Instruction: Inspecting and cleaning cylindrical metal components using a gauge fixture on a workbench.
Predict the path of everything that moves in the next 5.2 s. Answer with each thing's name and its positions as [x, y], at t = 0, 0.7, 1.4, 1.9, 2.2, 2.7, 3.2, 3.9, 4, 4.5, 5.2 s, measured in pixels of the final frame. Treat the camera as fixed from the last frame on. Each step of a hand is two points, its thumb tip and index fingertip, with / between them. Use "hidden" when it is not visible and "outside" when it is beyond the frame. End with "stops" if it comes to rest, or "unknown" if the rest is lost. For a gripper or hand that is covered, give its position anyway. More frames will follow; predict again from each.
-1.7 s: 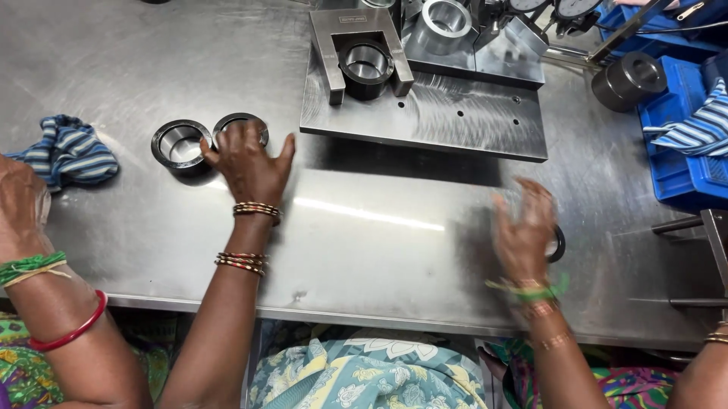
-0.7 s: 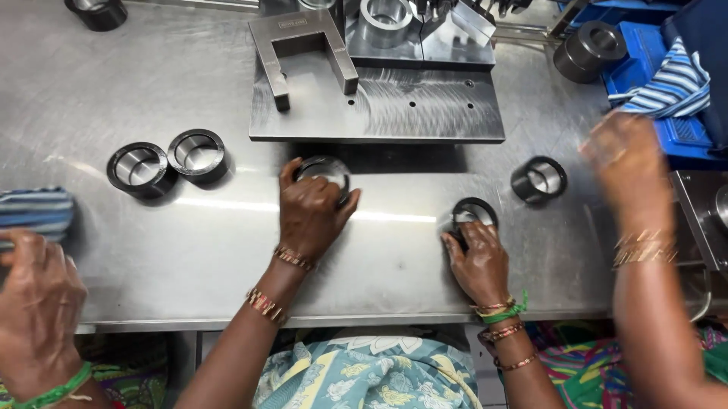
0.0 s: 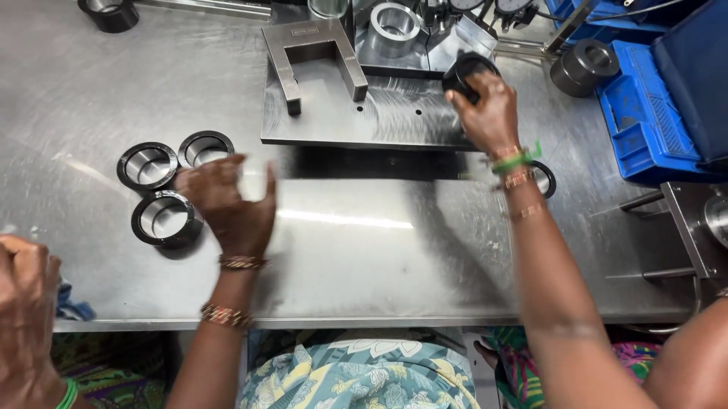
black metal ring: [469, 76] [463, 41] [367, 108] [319, 81] [323, 72] [318, 81] [354, 151] [140, 175] [126, 178] stops
black metal ring: [539, 180] [539, 180] [539, 180] [539, 180] [539, 180] [528, 171] [527, 184] [471, 134] [464, 89] [455, 43] [422, 85]
left hand: [265, 165]/[239, 163] [304, 155]/[274, 136] [305, 147]/[282, 136] [305, 146]/[285, 137] [306, 145]/[289, 136] [349, 108]/[316, 77] [379, 164]/[354, 161] [178, 187]/[151, 178] [177, 186]/[142, 169] [180, 189]/[159, 184] [176, 189]/[160, 184]
right hand: [446, 95]/[460, 86] [440, 56]/[457, 46] [358, 140]/[369, 124] [314, 117]/[325, 96] [318, 114]/[327, 91] [503, 172]/[533, 151] [502, 194]/[519, 188] [459, 160]/[481, 141] [451, 111]/[478, 87] [436, 61]/[454, 44] [405, 102]/[424, 84]

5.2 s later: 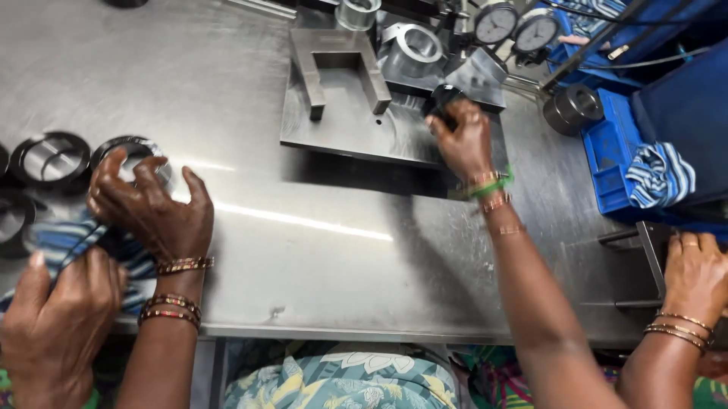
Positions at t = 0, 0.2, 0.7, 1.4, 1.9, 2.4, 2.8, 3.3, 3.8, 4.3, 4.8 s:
black metal ring: [447, 105] [363, 120] [331, 82] [353, 83] [357, 104] [260, 216] [181, 205] [180, 194] stops
black metal ring: hidden hidden hidden [513, 235] [509, 254] [496, 250] [502, 161] [480, 66] [480, 58] [407, 120] [342, 80]
left hand: [182, 184]/[166, 176] [189, 173]/[169, 166] [196, 174]/[175, 163] [317, 169]/[299, 162] [385, 125]/[356, 120] [296, 221]/[270, 234] [221, 204]/[198, 224] [218, 194]/[197, 210] [218, 194]/[195, 209] [219, 194]/[200, 198] [222, 192]/[205, 198]
right hand: [426, 118]/[446, 103] [350, 147]/[366, 132] [320, 111]/[332, 95] [449, 202]/[469, 166] [472, 260]/[486, 255] [467, 263]/[481, 259] [481, 174]/[490, 172] [454, 79]/[471, 67] [453, 65]/[468, 58] [388, 143]/[403, 127] [326, 109]/[338, 89]

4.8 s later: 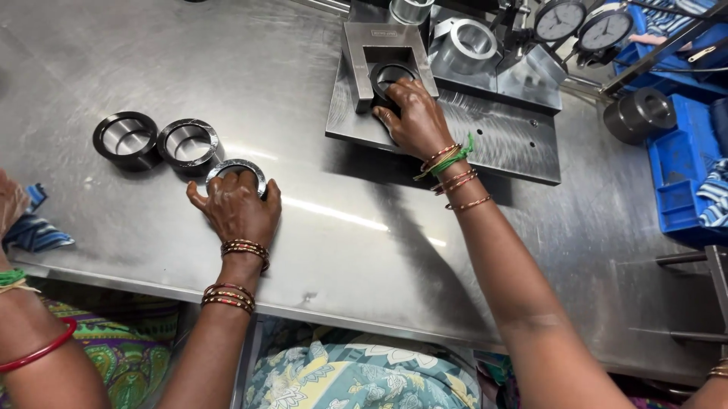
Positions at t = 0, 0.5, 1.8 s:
black metal ring: [235, 181] [234, 186] [247, 206]
left hand: [270, 185]/[254, 189] [270, 189]/[251, 190] [435, 81]/[408, 81]
right hand: [375, 112]/[388, 93] [376, 118]/[388, 95] [382, 136]/[393, 108]

